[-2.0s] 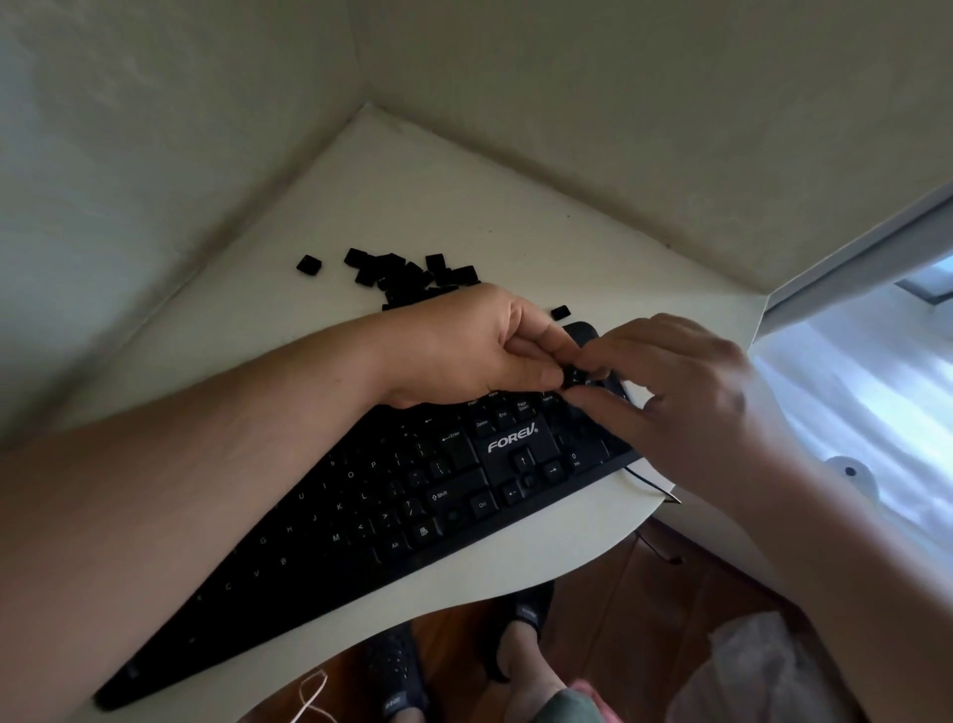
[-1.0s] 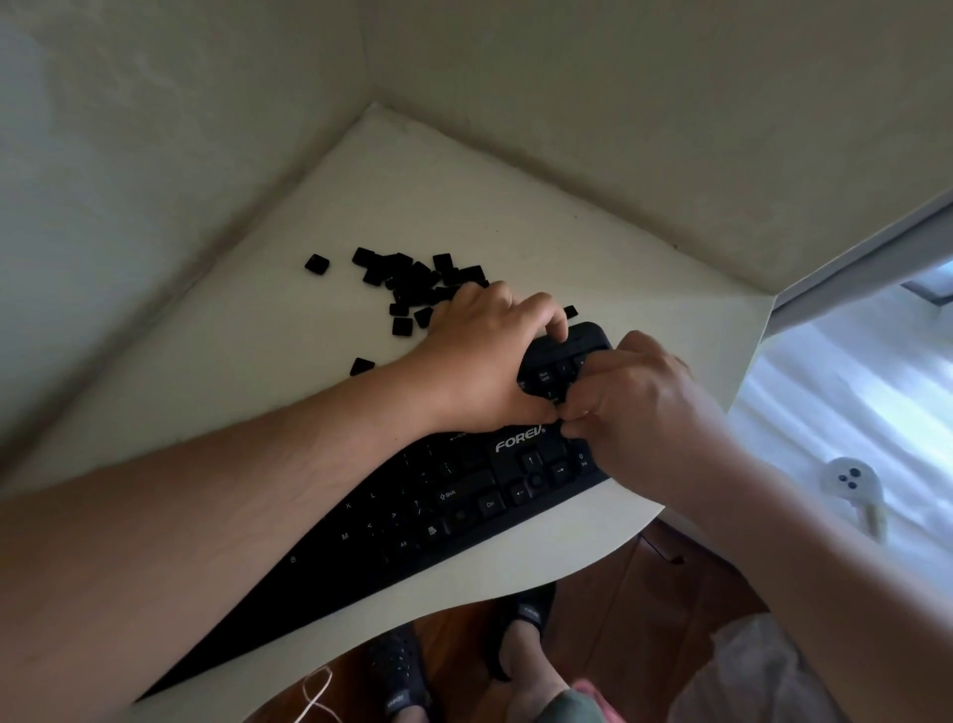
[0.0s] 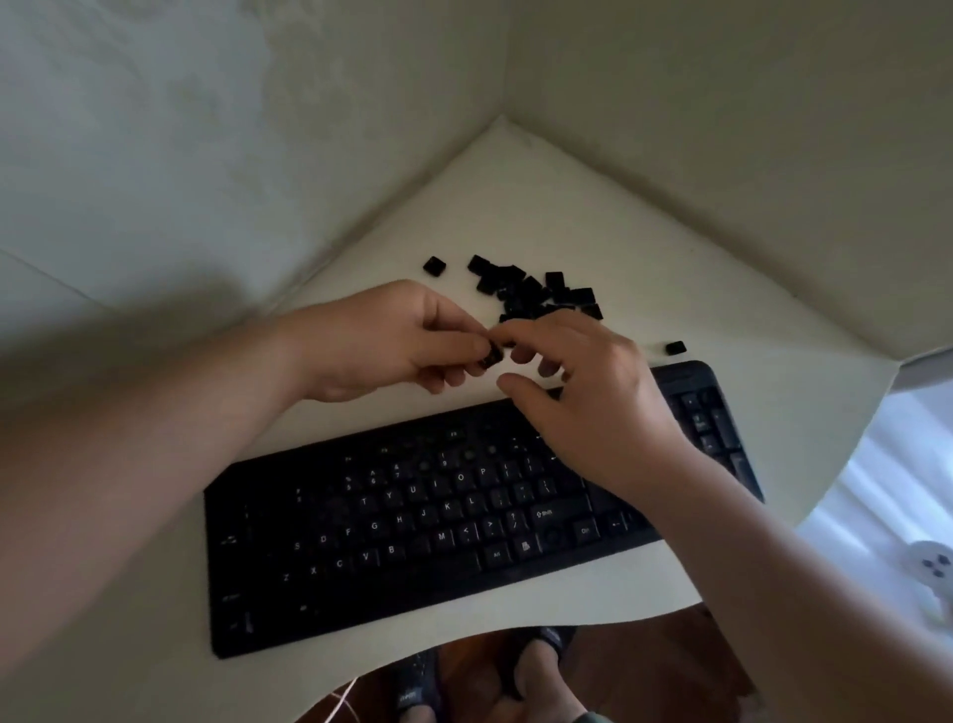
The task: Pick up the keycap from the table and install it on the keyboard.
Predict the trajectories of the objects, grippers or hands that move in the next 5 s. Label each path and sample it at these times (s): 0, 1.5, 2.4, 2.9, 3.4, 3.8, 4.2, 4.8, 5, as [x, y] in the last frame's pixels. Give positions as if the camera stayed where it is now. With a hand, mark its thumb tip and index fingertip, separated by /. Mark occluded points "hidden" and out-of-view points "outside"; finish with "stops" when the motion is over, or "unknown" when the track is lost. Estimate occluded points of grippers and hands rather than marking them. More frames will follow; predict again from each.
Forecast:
black keycap: [490, 355] [308, 456] [200, 497] [214, 514] [206, 516] [212, 472] [218, 476] [213, 465] [215, 457]
left hand: [488, 351]/[497, 363] [302, 395]/[333, 420] [214, 510]/[202, 473] [224, 518]/[212, 460] [212, 517]/[221, 474] [219, 477]/[220, 450] [211, 482]/[230, 445] [217, 475]/[233, 442] [215, 471]/[225, 451]
right hand: [508, 378]/[494, 334] [302, 476]/[323, 445] [184, 519]/[216, 500] [221, 523]/[253, 523] [212, 526]/[223, 519] [199, 482]/[225, 469] [219, 471]/[233, 451] [214, 482]/[221, 476] [224, 437]/[223, 442]

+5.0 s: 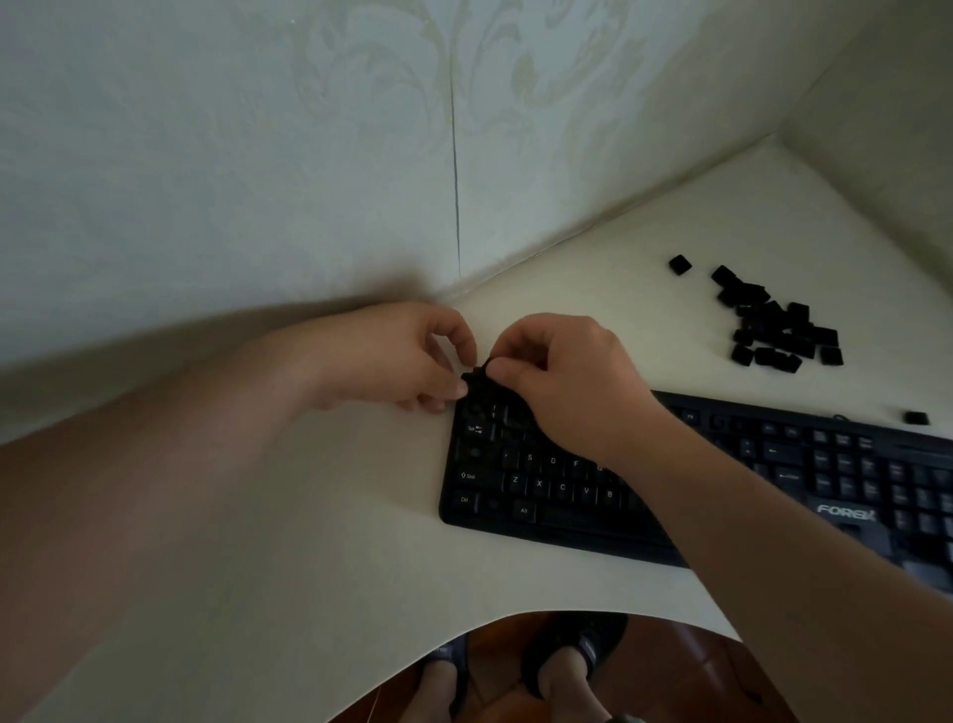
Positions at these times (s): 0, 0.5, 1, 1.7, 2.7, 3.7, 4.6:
black keycap: [478, 376] [483, 381] [480, 397] stops
left hand: [462, 388]/[472, 373] [475, 382]/[465, 408] [472, 401]/[463, 395] [476, 400]/[464, 396] [474, 398]/[469, 392] [474, 403]/[475, 395] [472, 399]/[465, 376]
right hand: [492, 361]/[492, 365] [479, 398]/[478, 382] [472, 413]/[472, 392] [483, 401]/[478, 407] [489, 393]/[483, 397] [482, 403]/[470, 399] [487, 397]/[480, 395]

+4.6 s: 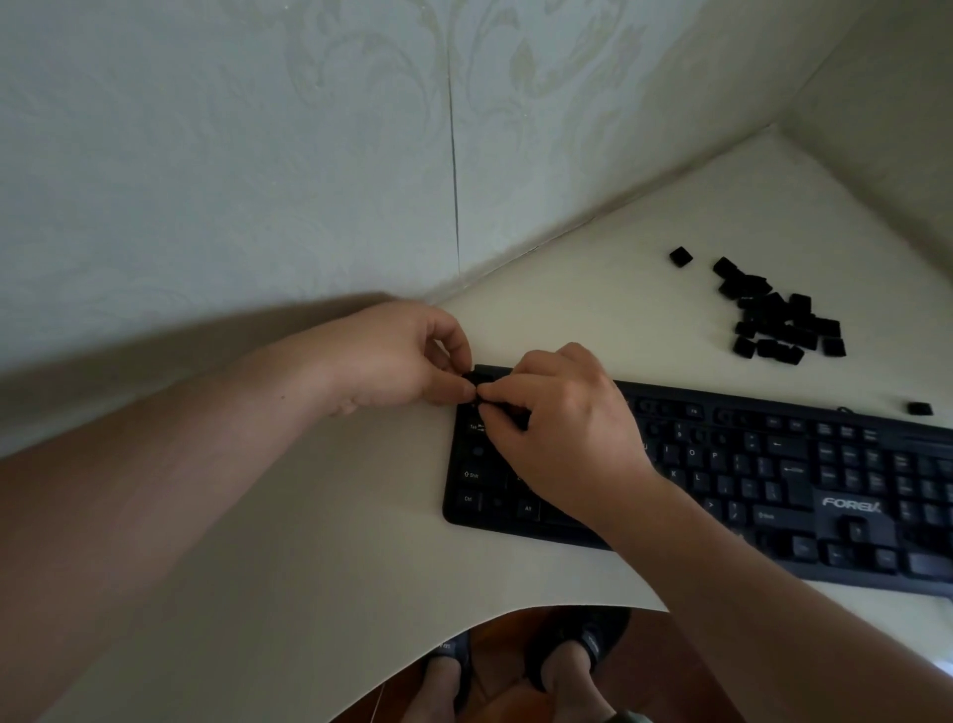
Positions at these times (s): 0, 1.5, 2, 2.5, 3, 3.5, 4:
right hand: [489, 394]/[481, 392] [479, 404]/[475, 391] [482, 401]/[473, 391] [487, 401]/[477, 399] [492, 402]/[489, 408] [556, 357]/[543, 348] [618, 382]/[600, 367]

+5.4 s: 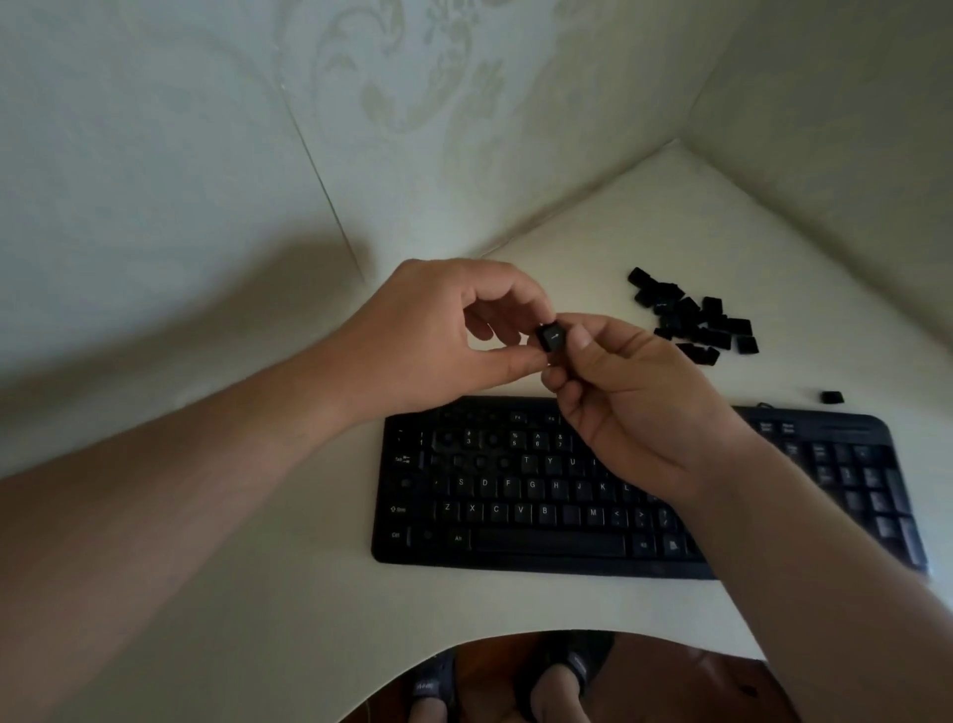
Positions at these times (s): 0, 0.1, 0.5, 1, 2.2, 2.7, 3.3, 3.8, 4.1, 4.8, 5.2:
black keycap: [552, 337] [548, 343] [551, 368] [860, 401] [789, 553] [792, 555] [806, 551] stops
small black keycap: [831, 397] [831, 397] [831, 397] [831, 397] [831, 397] [831, 397] [831, 397] [831, 397] [834, 392] [845, 378] [807, 390]
left hand: [543, 357]/[547, 319] [543, 364]/[547, 323] [549, 387]/[553, 357] [823, 412]/[867, 366] [802, 536]/[853, 488] [815, 551]/[858, 481] [821, 529]/[857, 472] [808, 372]/[813, 365] [789, 373]/[809, 366] [853, 382]/[858, 359] [807, 395]/[814, 375]
right hand: [571, 342]/[544, 333] [570, 345]/[542, 335] [567, 373]/[561, 351] [860, 418]/[866, 384] [788, 573]/[801, 549] [792, 566]/[796, 552] [850, 571]/[836, 542] [873, 386]/[869, 376] [828, 382]/[826, 371] [895, 385]/[889, 381] [841, 399]/[849, 388]

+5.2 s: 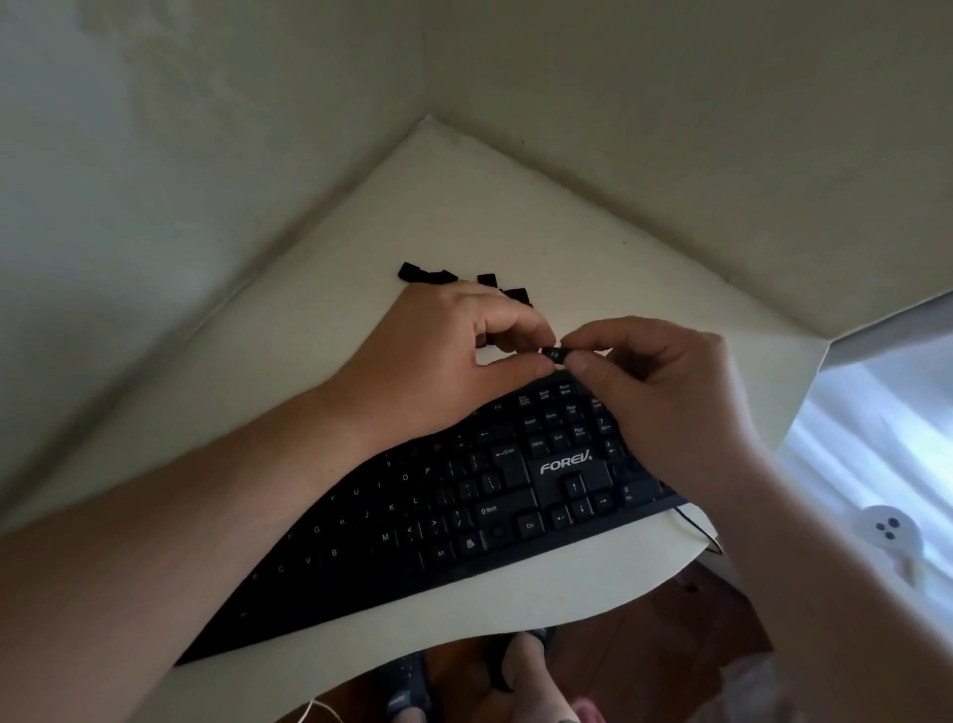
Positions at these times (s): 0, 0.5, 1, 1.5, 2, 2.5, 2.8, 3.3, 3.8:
small black keycap: [555, 355] [442, 383] [408, 421] [429, 418] [430, 421] hidden hidden hidden hidden
left hand: [542, 365]/[545, 343] [426, 395]/[437, 366] [355, 423]/[365, 420] [426, 415]/[422, 403] [426, 416]/[425, 413] [431, 348]/[435, 337] [434, 345]/[449, 343] [440, 330]/[453, 336] [427, 338]/[450, 358]
right hand: [572, 360]/[567, 350] [461, 384]/[458, 376] [418, 425]/[419, 420] [441, 428]/[438, 421] [438, 425]/[434, 427] [478, 341]/[471, 343] [481, 340]/[468, 341] [446, 355]/[443, 325] [434, 371]/[438, 335]

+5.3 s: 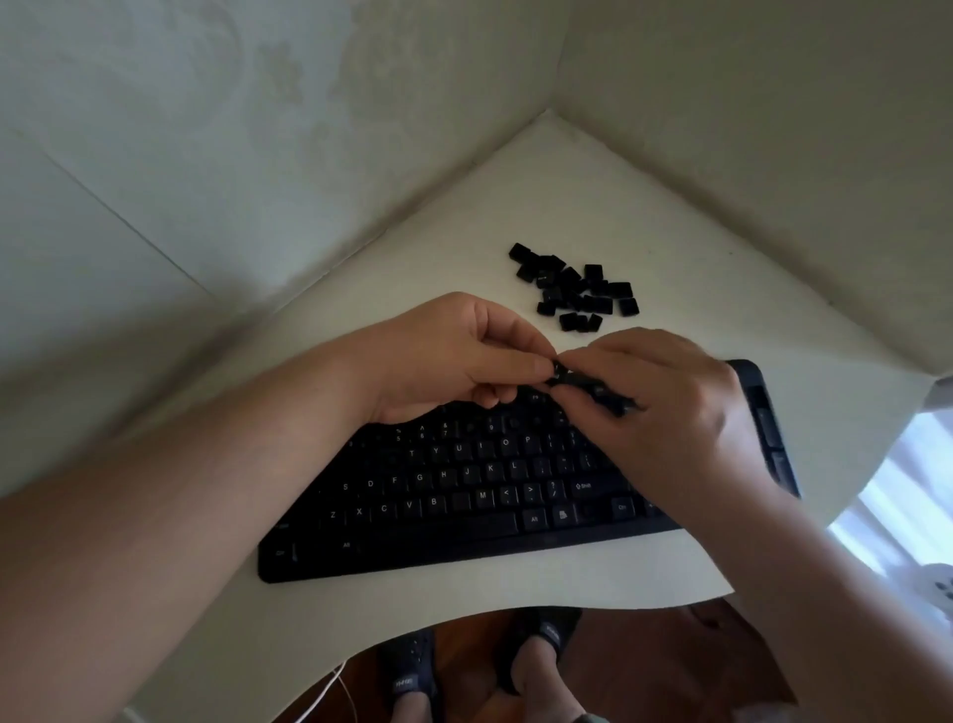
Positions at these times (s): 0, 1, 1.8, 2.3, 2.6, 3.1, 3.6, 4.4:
black keycap: [557, 371] [724, 471] [720, 471] [715, 472] [717, 474] [717, 464] [718, 465] [721, 471]
left hand: [537, 376]/[551, 372] [734, 460]/[700, 434] [741, 474]/[709, 429] [708, 443]/[721, 425] [713, 448]/[717, 418] [728, 439]/[729, 420] [729, 447]/[726, 416] [752, 452]/[731, 424]
right hand: [565, 376]/[570, 356] [725, 492]/[713, 475] [713, 476]/[722, 468] [704, 471]/[722, 478] [709, 472]/[723, 480] [714, 465]/[725, 476] [714, 470]/[726, 490] [725, 473]/[724, 505]

